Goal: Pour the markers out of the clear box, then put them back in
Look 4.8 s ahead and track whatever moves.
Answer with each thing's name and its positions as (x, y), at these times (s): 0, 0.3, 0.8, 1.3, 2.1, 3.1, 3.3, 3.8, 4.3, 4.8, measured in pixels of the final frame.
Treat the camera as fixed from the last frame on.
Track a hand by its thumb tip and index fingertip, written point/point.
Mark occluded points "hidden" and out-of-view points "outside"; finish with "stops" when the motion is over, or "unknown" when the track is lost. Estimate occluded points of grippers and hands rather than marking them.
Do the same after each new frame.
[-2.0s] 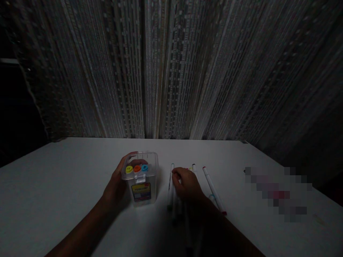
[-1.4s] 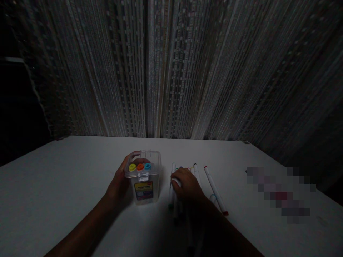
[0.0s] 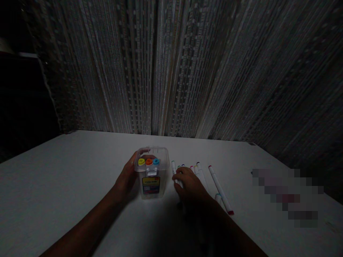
right hand: (176, 184)/(171, 180) (176, 184)/(171, 178) (174, 186)/(170, 178) (175, 184)/(171, 178) (182, 178)/(173, 171) (183, 177)/(175, 170) (183, 179)/(173, 171) (182, 178)/(173, 170) (182, 181)/(172, 171) (176, 182)/(172, 174)

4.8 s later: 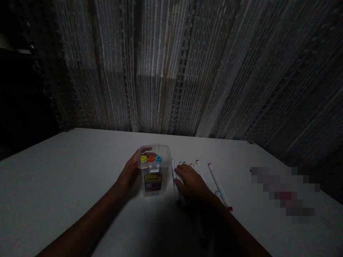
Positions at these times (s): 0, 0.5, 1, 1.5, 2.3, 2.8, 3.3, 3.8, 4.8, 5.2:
left hand: (137, 157)/(151, 150) (135, 158)/(151, 150) (136, 157)/(151, 149) (136, 159)/(152, 150) (136, 158)/(152, 150) (137, 158)/(153, 150) (137, 158)/(152, 150) (135, 164)/(151, 149) (153, 176)/(152, 149) (154, 176)/(153, 149)
right hand: (176, 179)/(173, 171) (181, 176)/(178, 167) (179, 178)/(177, 169) stops

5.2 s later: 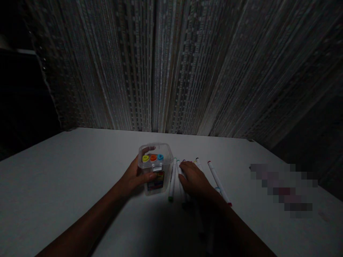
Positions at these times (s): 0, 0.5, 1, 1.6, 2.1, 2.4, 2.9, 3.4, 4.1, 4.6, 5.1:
white marker with green cap: (173, 179) (173, 180) (173, 180) (172, 179) (173, 179) (175, 180) (175, 180) (177, 180) (177, 182) (176, 187) (176, 188)
right hand: (180, 174)/(178, 168) (180, 174)/(178, 168) (181, 175)/(176, 167) (177, 177)/(175, 167) (176, 179)/(173, 169) (178, 176)/(176, 172) (176, 177)/(176, 168) (177, 177)/(176, 169) (175, 178)/(175, 169) (171, 182)/(175, 168) (171, 180)/(174, 169)

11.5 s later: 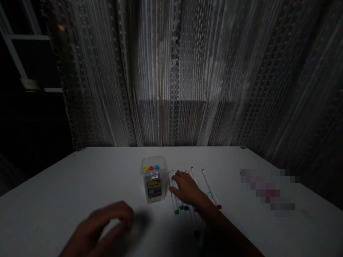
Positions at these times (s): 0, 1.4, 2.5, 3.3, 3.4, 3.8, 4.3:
left hand: (124, 228)/(132, 226) (143, 163)/(153, 165) stops

